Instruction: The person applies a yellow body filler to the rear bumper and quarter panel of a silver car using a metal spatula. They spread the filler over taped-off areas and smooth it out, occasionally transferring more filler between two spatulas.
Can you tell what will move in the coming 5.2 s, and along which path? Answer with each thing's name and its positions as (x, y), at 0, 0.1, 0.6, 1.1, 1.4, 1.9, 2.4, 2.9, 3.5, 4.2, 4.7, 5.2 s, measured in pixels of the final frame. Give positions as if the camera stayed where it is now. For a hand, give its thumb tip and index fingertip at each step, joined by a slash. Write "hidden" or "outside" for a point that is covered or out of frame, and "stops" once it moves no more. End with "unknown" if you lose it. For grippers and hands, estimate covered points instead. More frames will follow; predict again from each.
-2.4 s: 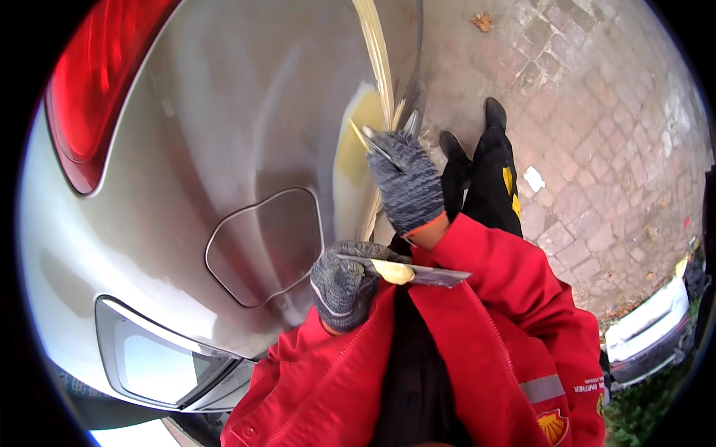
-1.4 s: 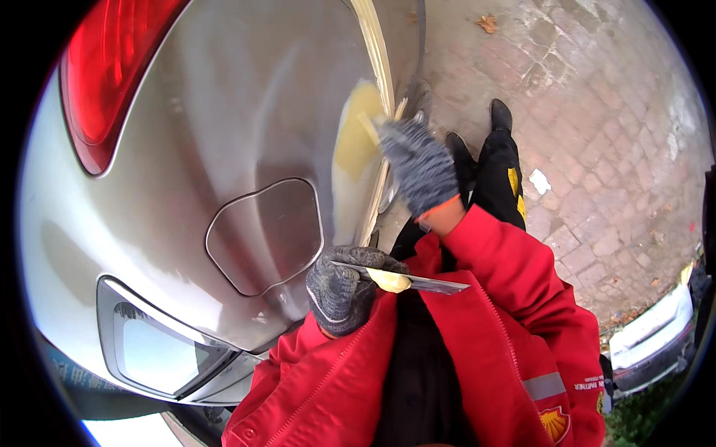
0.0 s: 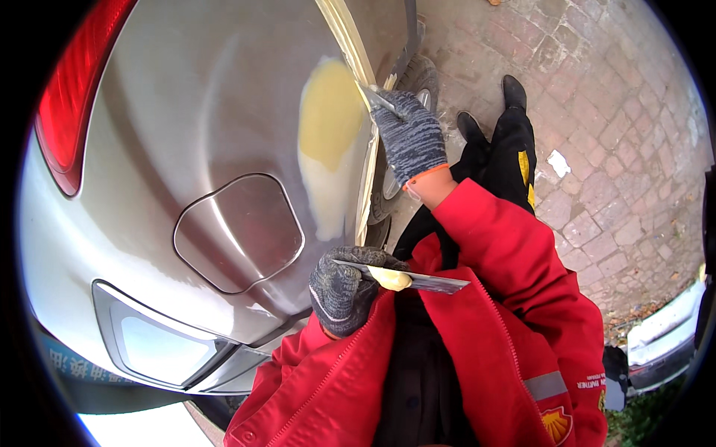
wide metal spreader spatula: (375, 98) (368, 106) (396, 145) (387, 141) (378, 170) (372, 166) (351, 157) (375, 130) (368, 120) (373, 134) (369, 117) (332, 126)
metal spatula with yellow filler blob: (403, 277) (402, 278) (416, 279) (414, 270) (413, 267) (404, 261) (394, 270) (406, 262) (394, 263) (392, 266) stops
left hand: (341, 277)/(386, 258) (343, 280)/(384, 259) (359, 280)/(394, 256) (360, 270)/(389, 249) (362, 260)/(387, 253) (348, 264)/(386, 243) (339, 258)/(365, 249) (348, 263)/(386, 243) (336, 262)/(377, 245) (335, 266)/(377, 249) (341, 267)/(378, 252) (340, 270)/(365, 252)
right hand: (377, 111)/(373, 97) (370, 121)/(364, 101) (398, 136)/(393, 121) (388, 132)/(383, 121) (379, 155)/(373, 151) (372, 153)/(367, 149) (347, 174)/(350, 155) (377, 133)/(375, 118) (368, 130)/(366, 116) (378, 153)/(375, 134) (365, 128)/(364, 114) (340, 144)/(334, 122)

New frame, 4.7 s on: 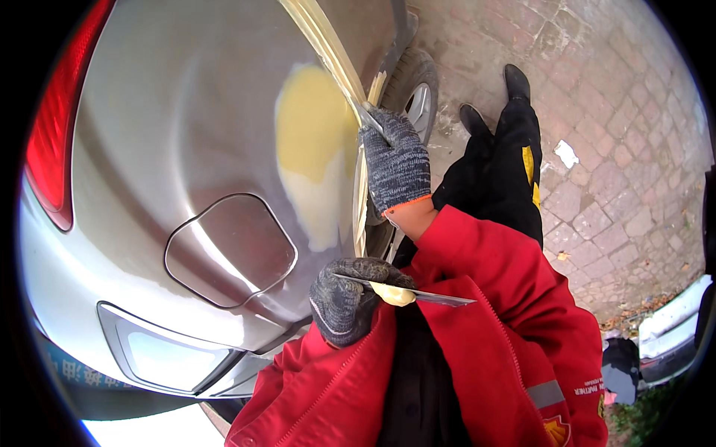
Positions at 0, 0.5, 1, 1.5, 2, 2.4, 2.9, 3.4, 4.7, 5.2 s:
wide metal spreader spatula: (370, 121) (329, 133) (390, 160) (377, 173) (360, 157) (378, 196) (374, 182) (350, 177) (341, 198) (375, 182)
metal spatula with yellow filler blob: (404, 292) (399, 294) (410, 299) (421, 300) (410, 299) (418, 299) (417, 297) (408, 301) (415, 319) (391, 324)
left hand: (342, 292)/(384, 272) (341, 294)/(369, 272) (350, 306)/(388, 279) (358, 304)/(400, 278) (340, 303)/(383, 279) (355, 304)/(394, 280) (355, 297)/(400, 277) (346, 300)/(374, 281) (356, 323)/(381, 296) (341, 334)/(369, 300)
right hand: (366, 134)/(365, 117) (339, 153)/(331, 128) (394, 151)/(389, 142) (376, 160)/(370, 152) (355, 168)/(352, 157) (379, 182)/(372, 177) (373, 169)/(364, 172) (349, 183)/(349, 170) (351, 207)/(343, 189) (376, 168)/(365, 162)

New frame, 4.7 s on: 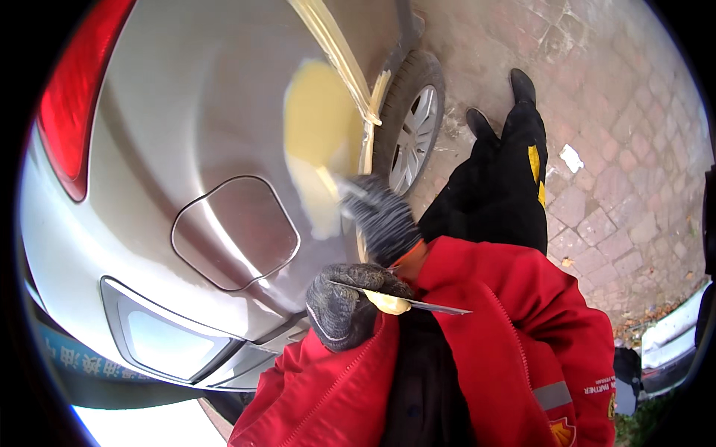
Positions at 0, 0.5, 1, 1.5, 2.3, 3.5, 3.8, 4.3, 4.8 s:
wide metal spreader spatula: (339, 188) (372, 175) (318, 208) (327, 226) (388, 162) (368, 155) (394, 131) (383, 125) (353, 146)
metal spatula with yellow filler blob: (398, 301) (375, 305) (349, 317) (372, 325) (389, 338) (395, 327) (390, 328) (392, 323) (379, 324)
left hand: (340, 299)/(368, 277) (326, 311)/(358, 283) (302, 321)/(325, 302) (327, 334)/(339, 321) (349, 349)/(362, 333) (353, 333)/(370, 320) (348, 335)/(365, 319) (348, 328)/(364, 311) (338, 330)/(356, 314)
right hand: (347, 196)/(342, 179) (373, 161)/(364, 155) (325, 227)/(320, 200) (341, 231)/(328, 217) (391, 143)/(387, 133) (362, 137)/(354, 129) (392, 121)/(383, 108) (379, 111)/(375, 101) (363, 158)/(353, 140)

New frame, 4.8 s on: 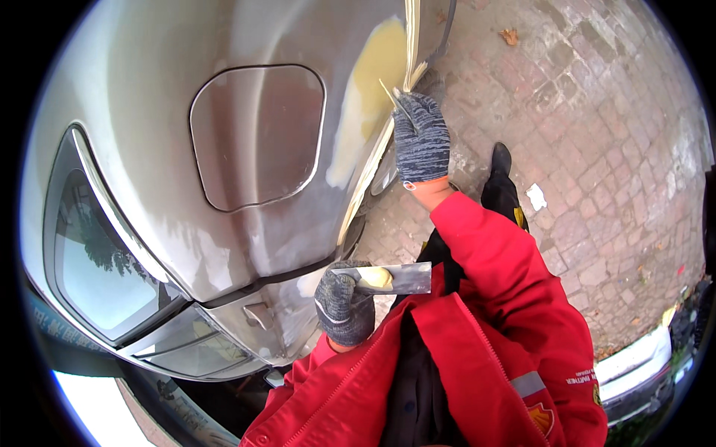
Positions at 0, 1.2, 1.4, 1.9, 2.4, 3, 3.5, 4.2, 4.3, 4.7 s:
wide metal spreader spatula: (395, 102) (400, 142) (392, 137) (400, 131) (369, 138) (368, 171) (388, 168) (382, 247) (374, 269) (352, 280)
metal spatula with yellow filler blob: (385, 278) (374, 291) (375, 292) (367, 292) (369, 293) (357, 304) (354, 304) (347, 257) (349, 251) (331, 250)
left hand: (338, 281)/(356, 268) (329, 290)/(348, 279) (330, 291)/(349, 280) (321, 290)/(341, 281) (325, 292)/(344, 285) (319, 306)/(336, 293) (312, 309)/(325, 293) (321, 277)/(322, 259) (325, 276)/(327, 258) (301, 273)/(303, 256)
right hand: (400, 115)/(397, 97) (410, 127)/(405, 117) (404, 118)/(395, 107) (413, 111)/(408, 104) (375, 134)/(372, 122) (368, 152)/(364, 142) (389, 175)/(384, 162) (401, 265)/(383, 252) (385, 292)/(363, 278) (371, 291)/(354, 277)

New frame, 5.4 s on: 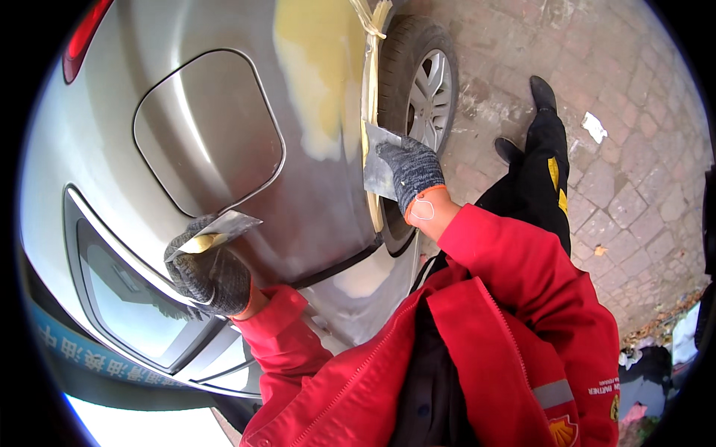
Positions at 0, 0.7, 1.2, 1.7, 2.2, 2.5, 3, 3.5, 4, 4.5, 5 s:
wide metal spreader spatula: (383, 162) (380, 149) (371, 137) (389, 148) (379, 130) (379, 128) (378, 129) (339, 127) (380, 135) (375, 120) (345, 128)
metal spatula with yellow filler blob: (215, 235) (209, 227) (209, 228) (186, 224) (186, 226) (187, 225) (189, 226) (188, 224) (188, 223) (190, 229) (190, 231)
left hand: (185, 263)/(187, 235) (178, 250)/(182, 225) (196, 237)/(186, 220) (174, 242)/(159, 219) (154, 245)/(162, 220) (165, 224)/(162, 219) (171, 221)/(163, 223) (160, 247)/(165, 219) (163, 237)/(163, 220) (175, 224)/(168, 221) (166, 232)/(168, 219)
right hand: (383, 147)/(377, 143) (377, 136)/(371, 131) (363, 143)/(359, 137) (389, 138)/(383, 126) (377, 116)/(369, 110) (379, 112)/(369, 106) (373, 114)/(365, 107) (344, 146)/(343, 128) (379, 124)/(370, 116) (367, 122)/(367, 116) (346, 142)/(347, 124)

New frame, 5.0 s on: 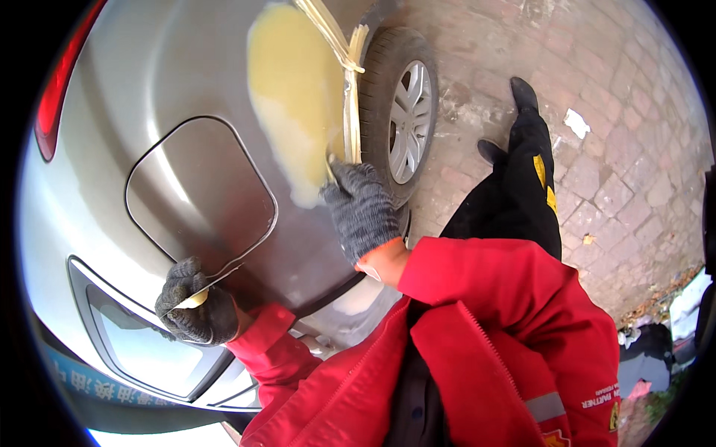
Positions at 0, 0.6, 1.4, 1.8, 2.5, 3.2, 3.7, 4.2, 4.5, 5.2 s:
wide metal spreader spatula: (332, 170) (364, 166) (356, 123) (340, 136) (361, 122) (377, 156) (357, 125) (374, 154) (365, 166) (326, 190)
left hand: (182, 296)/(180, 282) (185, 294)/(180, 287) (189, 300)/(189, 286) (201, 285)/(187, 290) (196, 275)/(179, 281) (176, 296)/(181, 283) (167, 304)/(179, 284) (194, 277)/(181, 281) (181, 290)/(182, 285) (199, 280)/(183, 284)
right hand: (334, 185)/(334, 164) (359, 155)/(354, 144) (346, 122)/(344, 120) (337, 151)/(341, 131) (354, 128)/(351, 121) (374, 145)/(371, 144) (352, 125)/(346, 128) (372, 157)/(367, 145) (363, 160)/(360, 160) (335, 205)/(332, 181)

